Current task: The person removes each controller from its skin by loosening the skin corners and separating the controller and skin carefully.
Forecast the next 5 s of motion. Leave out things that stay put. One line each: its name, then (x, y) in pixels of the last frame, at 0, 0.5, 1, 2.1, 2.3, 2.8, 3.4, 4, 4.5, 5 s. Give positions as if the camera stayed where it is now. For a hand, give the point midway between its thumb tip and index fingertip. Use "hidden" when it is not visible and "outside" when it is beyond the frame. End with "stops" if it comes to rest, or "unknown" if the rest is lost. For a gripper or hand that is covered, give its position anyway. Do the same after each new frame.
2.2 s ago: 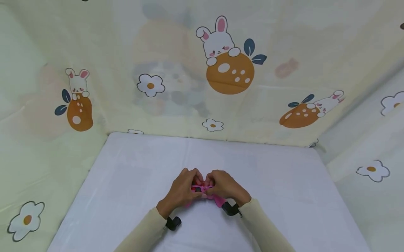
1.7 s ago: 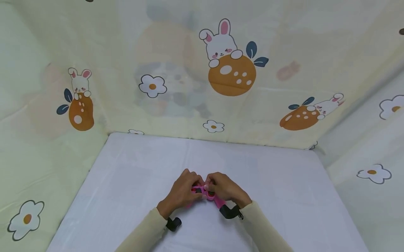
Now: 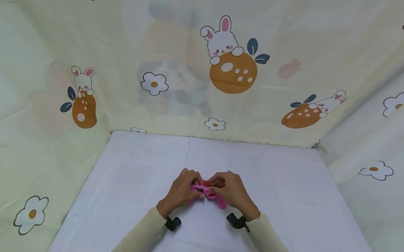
right hand: (216, 185) (210, 189) (210, 191) (208, 188) (209, 189) (209, 190) (207, 189) (208, 193) (207, 191) (212, 187)

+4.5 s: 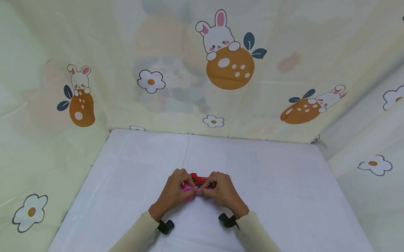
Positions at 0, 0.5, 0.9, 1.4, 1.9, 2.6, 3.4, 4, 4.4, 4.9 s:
pink silicone controller skin: (199, 191) (199, 190) (206, 190) (207, 191) (202, 185) stops
left hand: (202, 186) (203, 184) (207, 185) (211, 187) (197, 185) stops
right hand: (206, 189) (211, 184) (228, 189) (227, 193) (227, 192) (228, 186) (228, 183) (229, 188) stops

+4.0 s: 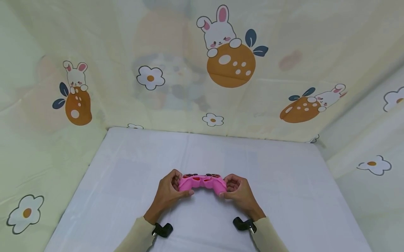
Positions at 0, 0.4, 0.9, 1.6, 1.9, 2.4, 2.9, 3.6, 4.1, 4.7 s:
red game controller: (202, 176) (202, 175) (202, 175) (202, 174) (186, 168) stops
pink silicone controller skin: (202, 182) (202, 181) (203, 183) (202, 185) (201, 189) (199, 191) stops
left hand: (195, 185) (195, 183) (196, 183) (195, 184) (196, 184) (192, 182) (188, 186) (188, 189) (186, 193) (181, 194)
right hand: (228, 187) (228, 187) (228, 187) (228, 188) (224, 190) (223, 187) (202, 179) (196, 180) (200, 177) (210, 172)

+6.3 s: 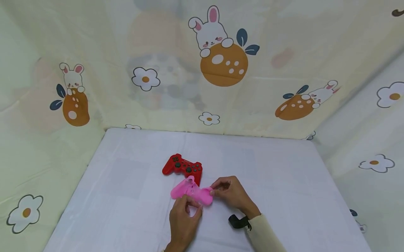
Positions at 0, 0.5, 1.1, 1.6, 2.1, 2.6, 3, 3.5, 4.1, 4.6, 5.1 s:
pink silicone controller skin: (192, 192) (191, 192) (197, 195) (198, 195) (199, 195) (201, 193) (207, 189) (223, 181) (252, 174) (265, 178) (263, 181)
left hand: (206, 202) (206, 201) (205, 207) (185, 185) (190, 187) (188, 188) (196, 186) (210, 178) (240, 171) (253, 173) (253, 176)
right hand: (216, 190) (215, 190) (221, 184) (224, 192) (222, 192) (226, 190) (234, 187) (249, 181) (277, 176) (287, 179) (286, 183)

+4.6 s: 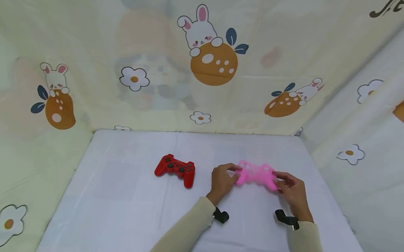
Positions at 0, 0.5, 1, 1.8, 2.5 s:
left hand: (245, 170) (245, 173) (222, 163) (176, 162) (177, 164)
right hand: (277, 175) (276, 178) (260, 166) (206, 160) (192, 168)

